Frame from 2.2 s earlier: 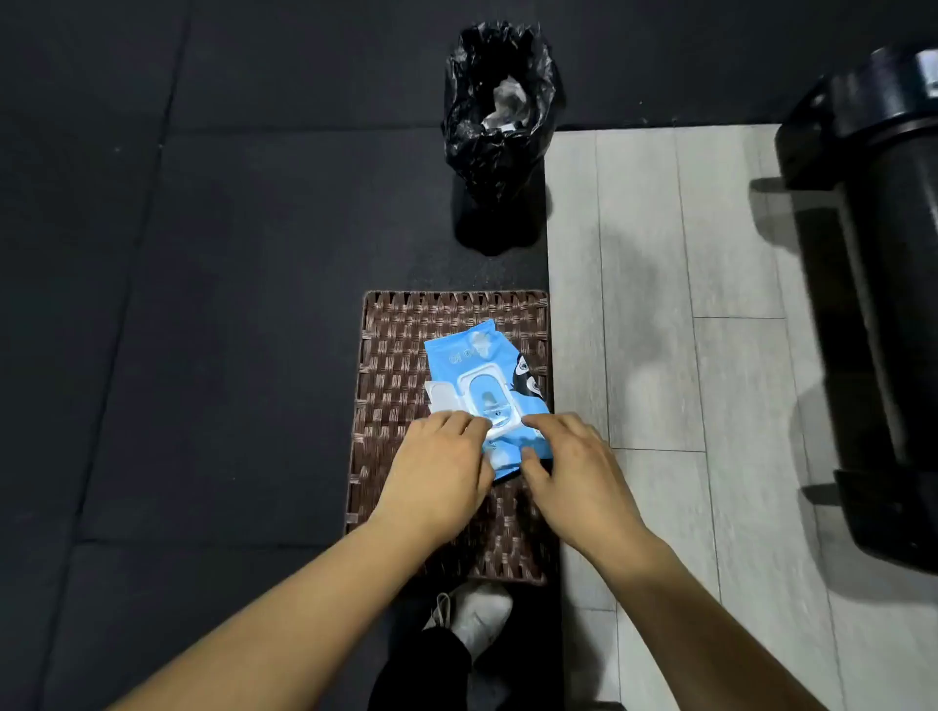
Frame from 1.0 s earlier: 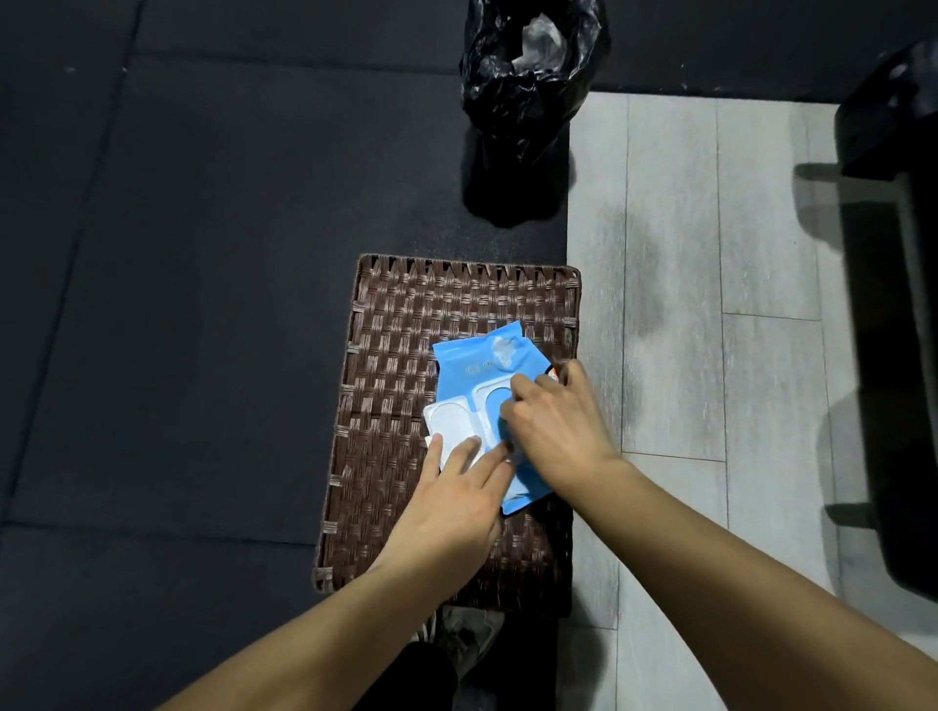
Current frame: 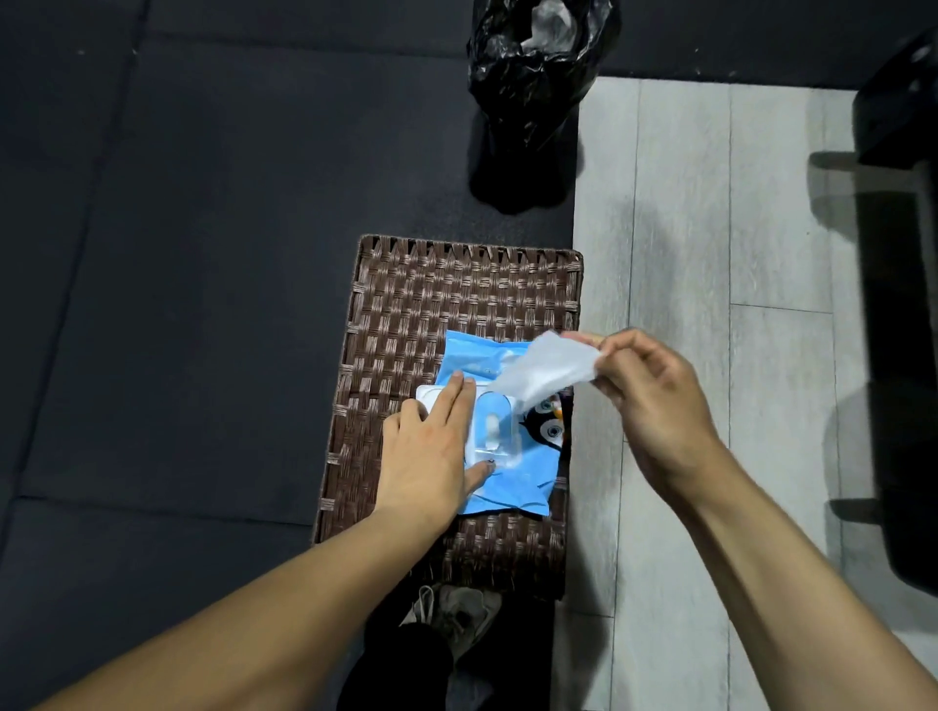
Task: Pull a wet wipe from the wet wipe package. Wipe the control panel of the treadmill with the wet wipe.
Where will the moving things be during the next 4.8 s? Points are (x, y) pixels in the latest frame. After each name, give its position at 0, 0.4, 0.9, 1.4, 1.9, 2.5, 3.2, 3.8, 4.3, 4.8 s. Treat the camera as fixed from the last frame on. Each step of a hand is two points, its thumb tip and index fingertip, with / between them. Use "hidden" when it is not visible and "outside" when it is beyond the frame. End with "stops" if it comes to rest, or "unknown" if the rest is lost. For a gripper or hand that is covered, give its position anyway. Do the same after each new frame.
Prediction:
white wet wipe: (548, 367) (531, 442) (553, 449) (580, 458) outside hidden hidden hidden hidden hidden
white wet wipe: hidden hidden hidden (512, 430) (747, 463) hidden hidden hidden hidden hidden
left hand: (494, 452)/(466, 373) (494, 452)/(465, 369) (491, 451)/(474, 373) (497, 457)/(477, 376) (793, 558)/(748, 423) unknown
right hand: (590, 358)/(596, 361) (506, 396)/(508, 396) (497, 425)/(488, 401) (543, 423)/(549, 427) (831, 463)/(870, 493) unknown

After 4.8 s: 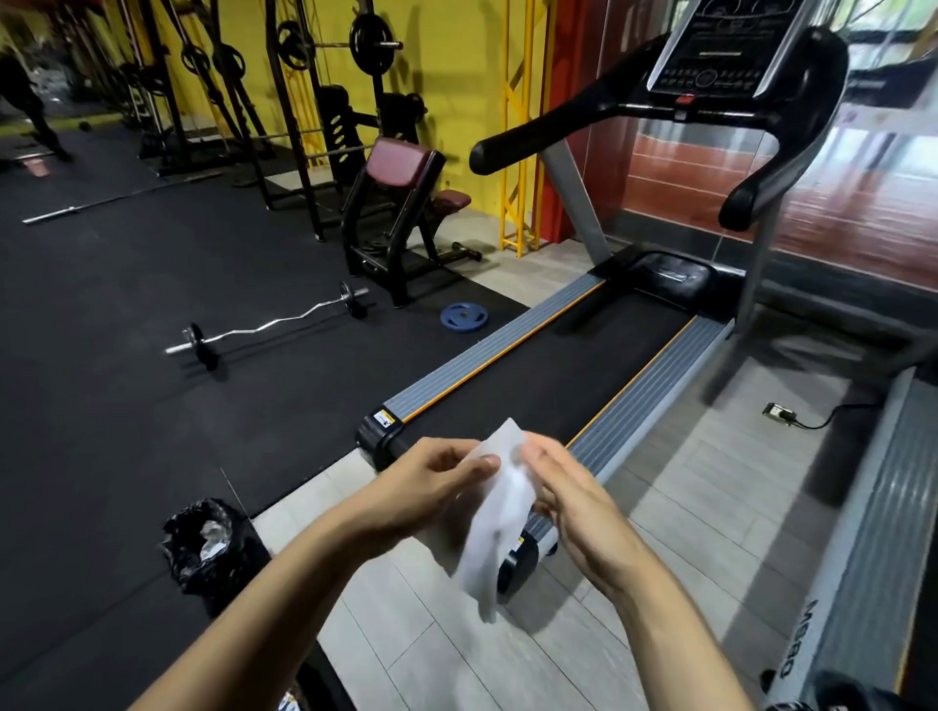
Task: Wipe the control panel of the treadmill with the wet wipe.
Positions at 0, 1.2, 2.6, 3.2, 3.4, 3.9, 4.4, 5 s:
white wet wipe: (494, 516) (408, 331) (508, 192) (555, 129) (570, 94) (626, 55) (687, 35) outside
left hand: (501, 451)/(502, 483) (379, 330)/(383, 323) (494, 186)/(502, 187) (513, 133)/(517, 138) (523, 100)/(529, 104) (575, 65)/(582, 60) (630, 48)/(636, 49) (670, 31)/(675, 26)
right hand: (513, 450)/(504, 458) (445, 311)/(433, 322) (516, 202)/(506, 185) (561, 135)/(556, 124) (575, 99)/(572, 90) (630, 59)/(627, 52) (690, 38)/(685, 32) outside

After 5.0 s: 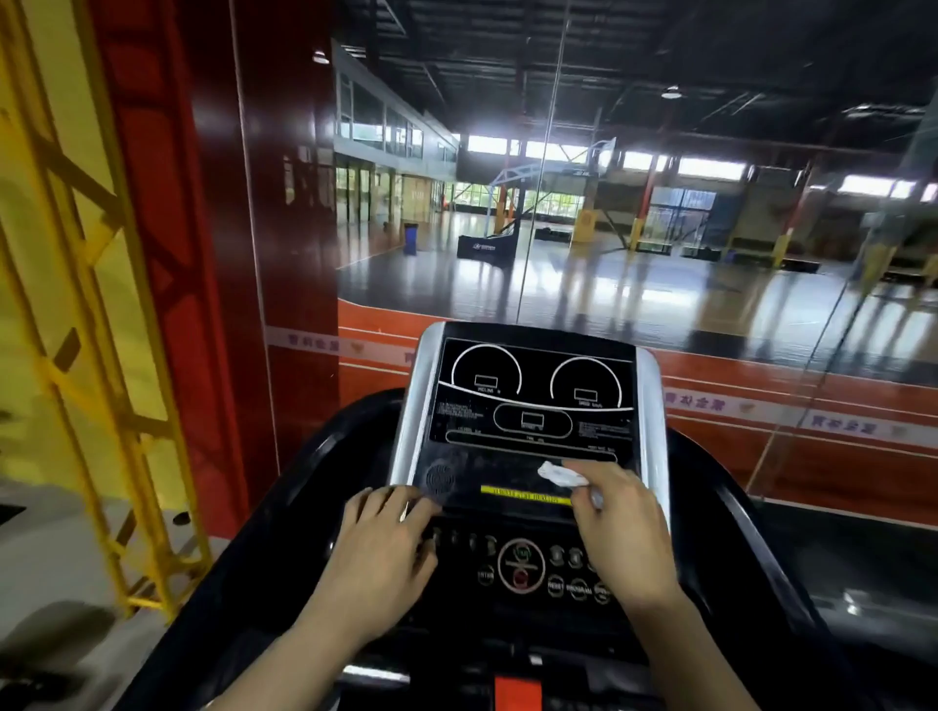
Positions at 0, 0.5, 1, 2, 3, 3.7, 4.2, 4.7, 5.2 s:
white wet wipe: (564, 476) (552, 333) (471, 334) (430, 349) (418, 420) (493, 366) (526, 374) (507, 354) (467, 325)
left hand: (429, 551)/(436, 522) (444, 427)/(442, 384) (421, 436)/(429, 389) (419, 443)/(424, 395) (394, 507)/(395, 464) (423, 483)/(425, 438) (433, 475)/(434, 434) (451, 478)/(454, 429) (457, 493)/(453, 433)
right hand: (583, 486)/(555, 462) (569, 349)/(559, 323) (478, 362)/(464, 336) (442, 369)/(423, 346) (437, 445)/(413, 416) (503, 396)/(489, 364) (531, 399)/(521, 373) (512, 379)/(499, 353) (472, 348)/(458, 324)

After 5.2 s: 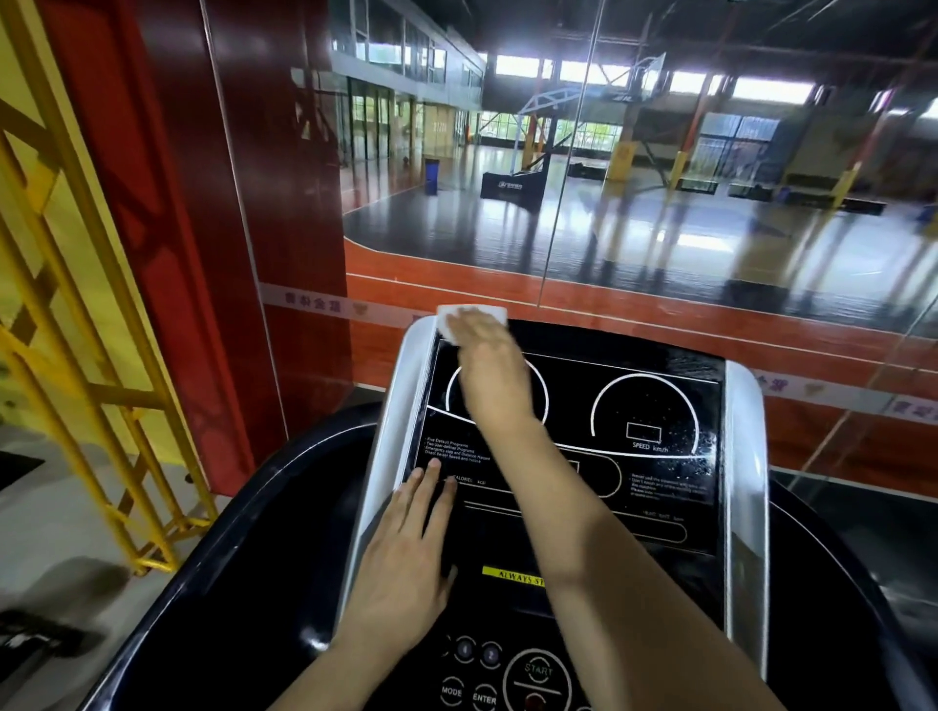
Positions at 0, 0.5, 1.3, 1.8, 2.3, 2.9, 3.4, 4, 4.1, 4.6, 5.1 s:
white wet wipe: (471, 321) (704, 359) (678, 416) (688, 451) (645, 462) (461, 431) (408, 430) (382, 589) (391, 569) (421, 540) (504, 545)
left hand: (448, 572)/(446, 482) (520, 569)/(528, 500) (513, 574)/(526, 500) (512, 571)/(526, 503) (466, 589)/(471, 530) (344, 667)/(363, 576) (347, 669)/(353, 577) (326, 705)/(343, 621) (325, 710)/(342, 626) outside/(353, 636) outside/(396, 626)
right hand: (478, 355)/(457, 318) (713, 405)/(697, 359) (671, 452)/(662, 413) (695, 494)/(684, 448) (647, 499)/(637, 459) (486, 473)/(465, 435) (422, 457)/(410, 428) (405, 634)/(380, 585) (404, 608)/(390, 569) (441, 578)/(427, 547) (496, 577)/(502, 557)

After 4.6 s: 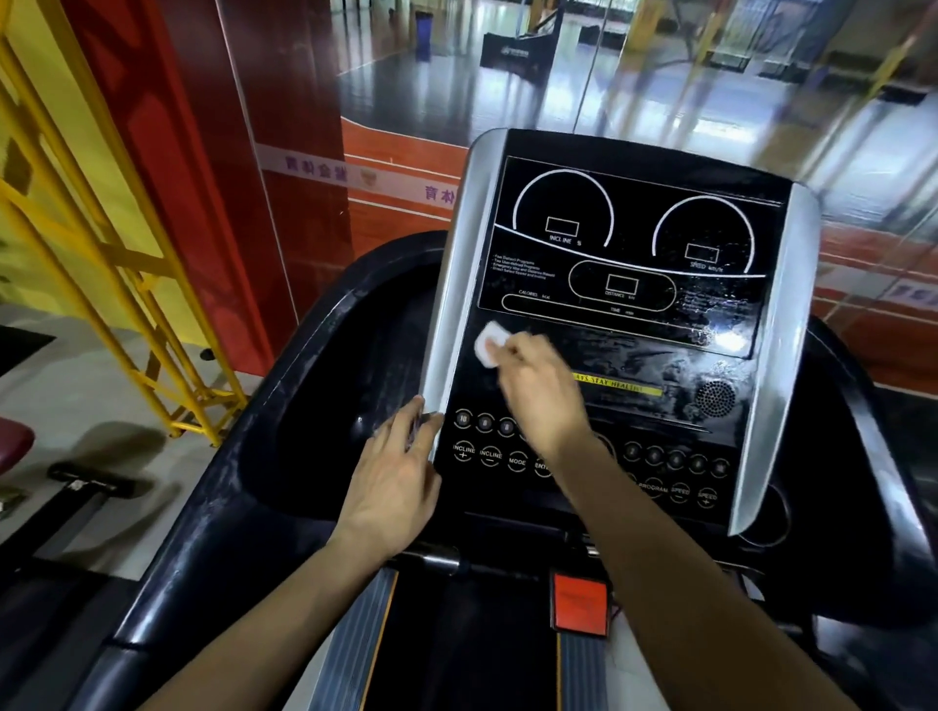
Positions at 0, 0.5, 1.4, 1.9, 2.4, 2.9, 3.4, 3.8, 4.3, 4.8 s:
white wet wipe: (492, 343) (570, 346) (730, 401) (749, 336) (772, 339) (792, 272) (812, 183) (805, 313) (750, 496) (676, 503)
left hand: (427, 474)/(435, 417) (464, 470)/(474, 410) (587, 470)/(608, 413) (656, 453)/(670, 397) (681, 425)/(678, 380) (676, 427)/(678, 378) (680, 425)/(680, 374) (684, 424)/(682, 375) (632, 482)/(635, 421) (567, 544)/(558, 502)
right hand: (511, 373)/(497, 350) (563, 369)/(566, 357) (740, 444)/(730, 410) (755, 376)/(754, 347) (787, 372)/(783, 336) (813, 294)/(796, 265) (828, 208)/(807, 183) (807, 347)/(792, 316) (752, 530)/(752, 490) (670, 530)/(677, 497)

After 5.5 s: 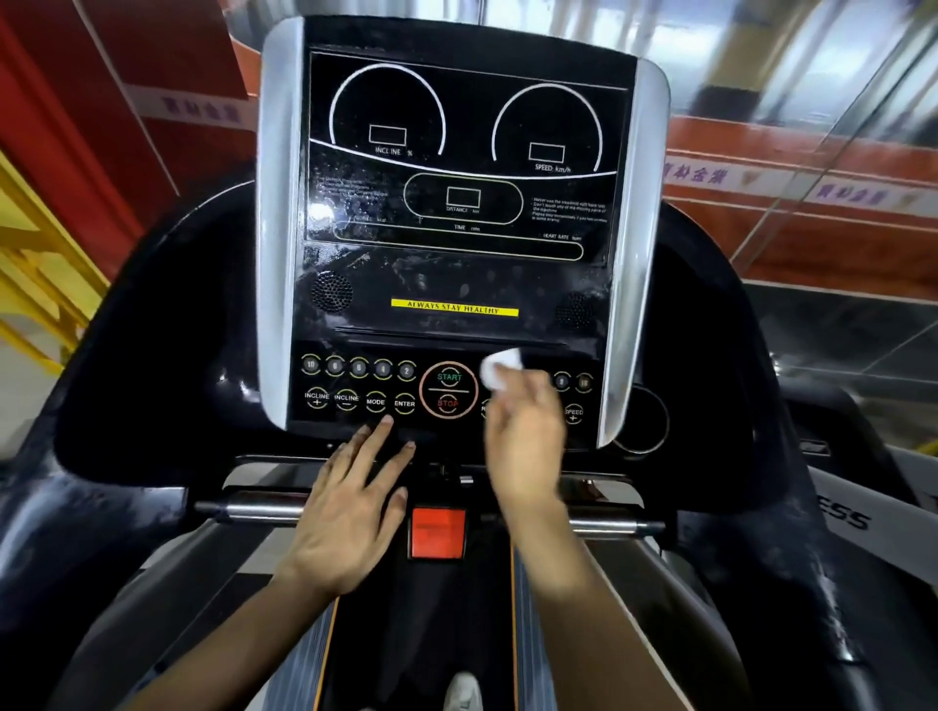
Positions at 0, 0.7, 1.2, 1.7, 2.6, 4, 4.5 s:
white wet wipe: (501, 368) (528, 320) (308, 315) (321, 369) (398, 411) (258, 320) (250, 382)
left hand: (402, 490)/(408, 445) (399, 484)/(404, 441) (363, 479)/(366, 433) (290, 501)/(281, 458) (331, 493)/(340, 441) (221, 529)/(218, 491) (213, 537)/(216, 500)
right hand: (505, 401)/(498, 370) (549, 328)/(527, 326) (330, 336)/(314, 329) (347, 402)/(330, 376) (413, 447)/(403, 419) (284, 347)/(263, 327) (276, 420)/(254, 394)

